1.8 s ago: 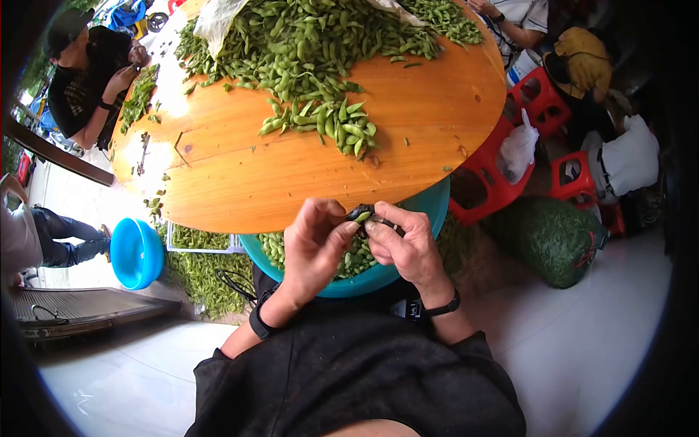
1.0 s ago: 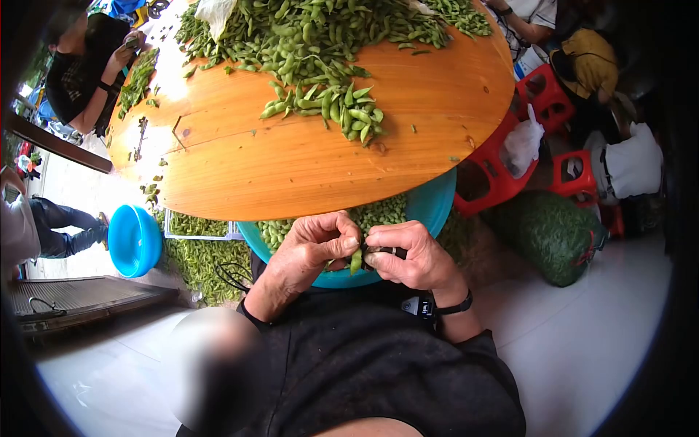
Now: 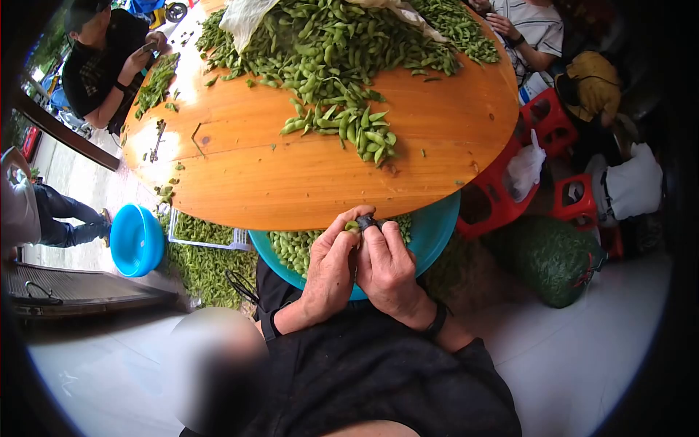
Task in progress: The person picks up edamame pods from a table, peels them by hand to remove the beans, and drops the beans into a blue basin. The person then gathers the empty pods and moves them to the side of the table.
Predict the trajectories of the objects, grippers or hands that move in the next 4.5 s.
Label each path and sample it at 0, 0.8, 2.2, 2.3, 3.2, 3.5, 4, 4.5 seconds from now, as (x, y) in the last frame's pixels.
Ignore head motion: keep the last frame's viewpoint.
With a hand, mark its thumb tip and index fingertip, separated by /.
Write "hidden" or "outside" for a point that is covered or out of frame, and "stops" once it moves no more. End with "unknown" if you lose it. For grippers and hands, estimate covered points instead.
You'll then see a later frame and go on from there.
small black peeling tool: (367, 223) (513, 198) (399, 73) (391, 67) (424, 92) (437, 103) (391, 224) (388, 223)
bunch of green edamame pods: (332, 83) (332, 83) (351, 94) (347, 108) (349, 140) stops
sprig of edamame pods: hidden hidden hidden hidden hidden hidden (318, 168) (368, 215)
left hand: (353, 236)/(368, 215) (332, 304)/(350, 283) (352, 106)/(360, 92) (331, 76)/(331, 68) (324, 104)/(334, 96) (304, 177)/(309, 164) (318, 164)/(314, 156) (361, 228)/(358, 226)
right hand: (368, 237)/(365, 226) (511, 202)/(512, 192) (394, 97)/(373, 86) (407, 74)/(388, 61) (398, 108)/(379, 91) (444, 119)/(434, 91) (389, 233)/(383, 215) (383, 233)/(370, 227)

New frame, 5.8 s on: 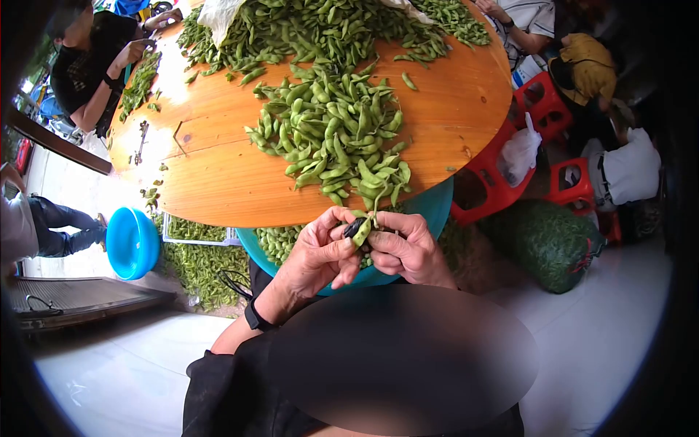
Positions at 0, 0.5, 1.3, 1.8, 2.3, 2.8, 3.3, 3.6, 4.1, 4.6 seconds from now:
small black peeling tool: (360, 226) (373, 233) (358, 227) (366, 233) (359, 233) (359, 236) (379, 247) (383, 237) (365, 228) (362, 228)
sprig of edamame pods: (363, 229) (354, 222) (344, 226) (344, 232) (341, 235) (341, 235) (354, 248) (358, 246) (356, 244) (360, 249)
left hand: (349, 240)/(355, 221) (344, 235)/(356, 223) (341, 254)/(344, 241) (338, 235)/(348, 248) (334, 243)/(340, 234) (340, 250)/(346, 241) (346, 247)/(353, 228) (348, 242)/(353, 237) (350, 236)/(345, 238) (344, 232)/(350, 244)
right hand: (372, 235)/(361, 237) (365, 240)/(366, 233) (357, 238)/(357, 230) (355, 241)/(350, 239) (354, 242)/(353, 233) (357, 240)/(358, 234) (369, 261)/(367, 251) (378, 250)/(374, 244) (368, 247)/(356, 240) (365, 243)/(361, 236)

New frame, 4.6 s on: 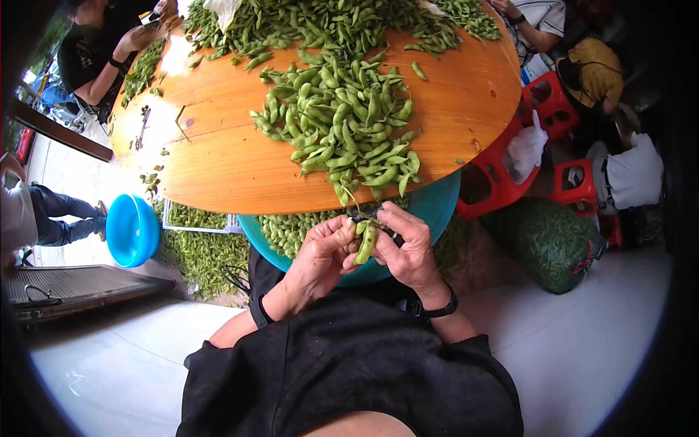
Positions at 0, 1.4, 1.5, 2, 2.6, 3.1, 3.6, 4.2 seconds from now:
small black peeling tool: (369, 217) (383, 216) (371, 211) (365, 221) (384, 224) (380, 228) (372, 226) (374, 242)
sprig of edamame pods: (366, 239) (346, 230) hidden hidden hidden hidden hidden hidden
sprig of edamame pods: (345, 191) (333, 197) (334, 201) (343, 203) (351, 221) (349, 220) (352, 233) (352, 238)
left hand: (350, 221)/(356, 234) (343, 240)/(351, 229) (346, 239)/(352, 227) (322, 220)/(339, 219) (346, 231)/(351, 222) (351, 234)/(351, 236) (345, 236)/(356, 236) (349, 251)/(346, 228)
right hand: (371, 233)/(368, 226) (373, 230)/(382, 216) (354, 236)/(365, 214) (367, 238)/(369, 231) (375, 238)/(373, 231) (370, 241)/(362, 238) (368, 240)/(366, 234) (368, 251)/(367, 245)

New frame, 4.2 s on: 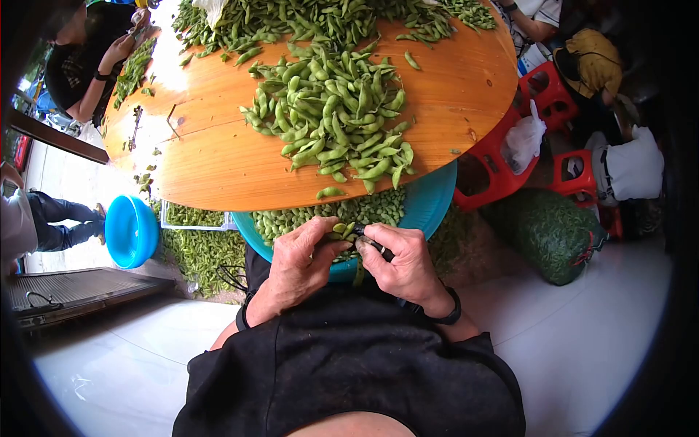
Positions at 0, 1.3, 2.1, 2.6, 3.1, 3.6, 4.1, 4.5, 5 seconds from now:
small black peeling tool: (368, 237) (368, 238) (391, 226) (375, 219) (380, 222) (381, 242) (382, 235) stops
sprig of edamame pods: (345, 233) (352, 243) (364, 238) (362, 239) (359, 221) stops
left hand: (343, 246)/(339, 223) (347, 244)/(340, 241) (344, 237)/(353, 217) (355, 245)/(357, 236) (342, 235)/(343, 223) (352, 235)/(352, 241) (358, 239)/(352, 244) (359, 243)/(353, 250) (354, 232)/(353, 254)
right hand: (362, 246)/(361, 239) (367, 244)/(369, 237) (379, 229)/(382, 227) (370, 225)/(367, 227) (366, 230)/(373, 209) (377, 245)/(378, 241) (372, 241)/(366, 242) (371, 234)/(361, 236) (366, 242)/(362, 239)

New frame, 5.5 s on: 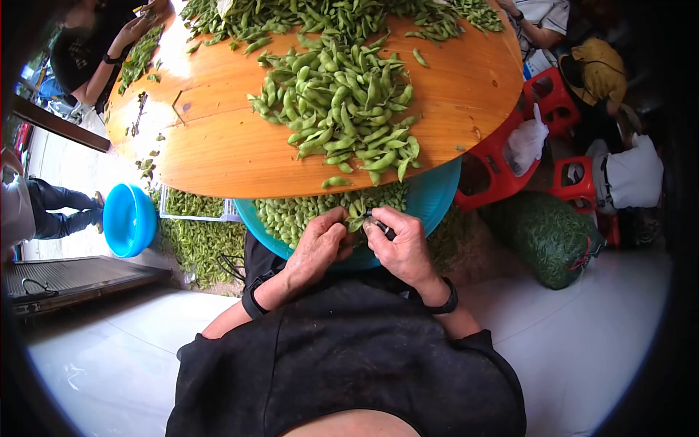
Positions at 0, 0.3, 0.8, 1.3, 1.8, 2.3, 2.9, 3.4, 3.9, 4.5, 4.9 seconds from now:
small black peeling tool: (376, 223) (391, 224) (394, 219) (380, 222) (374, 226) (373, 227) (375, 226) (377, 243) (376, 239) (378, 226) (391, 223)
sprig of edamame pods: (355, 216) (370, 217) (361, 223) (359, 218) (353, 220) (356, 228) (363, 222) (358, 242) (361, 246) (354, 214) (360, 214)
left hand: (342, 227)/(349, 233) (341, 224)/(346, 202) (351, 231)/(348, 224) (361, 232)/(359, 233) (362, 239)/(357, 242) (358, 242)/(353, 242) (345, 227)/(340, 208) (350, 232)/(357, 216) (351, 242)/(361, 228) (346, 223)/(344, 229) (351, 227)/(344, 229)
right hand: (367, 227)/(368, 221) (382, 228)/(382, 221) (397, 224)/(398, 219) (379, 235)/(372, 226) (374, 241)/(364, 235) (379, 241)/(370, 237) (384, 235)/(376, 237) (385, 252)/(377, 251) (384, 253)/(376, 252) (369, 244)/(376, 234) (371, 230)/(383, 207)

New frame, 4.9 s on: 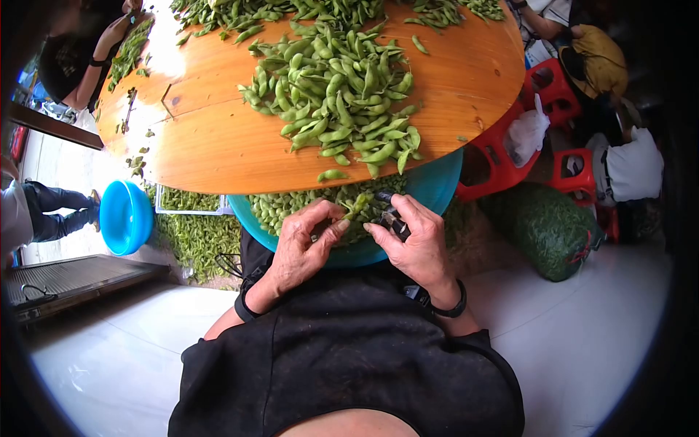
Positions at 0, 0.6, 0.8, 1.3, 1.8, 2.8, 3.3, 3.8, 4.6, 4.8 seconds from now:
small black peeling tool: (391, 217) (398, 213) (395, 217) (384, 217) (385, 217) (376, 214) (375, 219) (376, 213) (377, 205) (373, 205)
sprig of edamame pods: (358, 209) (371, 213) (367, 214) (361, 210) (363, 211) (369, 209) (361, 208) (345, 200) stops
left hand: (349, 223)/(342, 225) (336, 213)/(349, 224) (352, 223)/(366, 231) (352, 235)/(351, 220) (352, 232)/(350, 224) (359, 234)/(358, 235) (353, 215)/(352, 219) (333, 205)/(340, 205) (348, 206)/(353, 210) (345, 213)/(352, 203)
right hand: (370, 225)/(382, 201) (378, 218)/(371, 217) (373, 221)/(372, 212) (381, 227)/(381, 224) (373, 222)/(368, 226) (373, 226)/(365, 228) (367, 224)/(365, 217) (354, 212)/(350, 200) (366, 210)/(364, 212) (365, 212)/(364, 206)

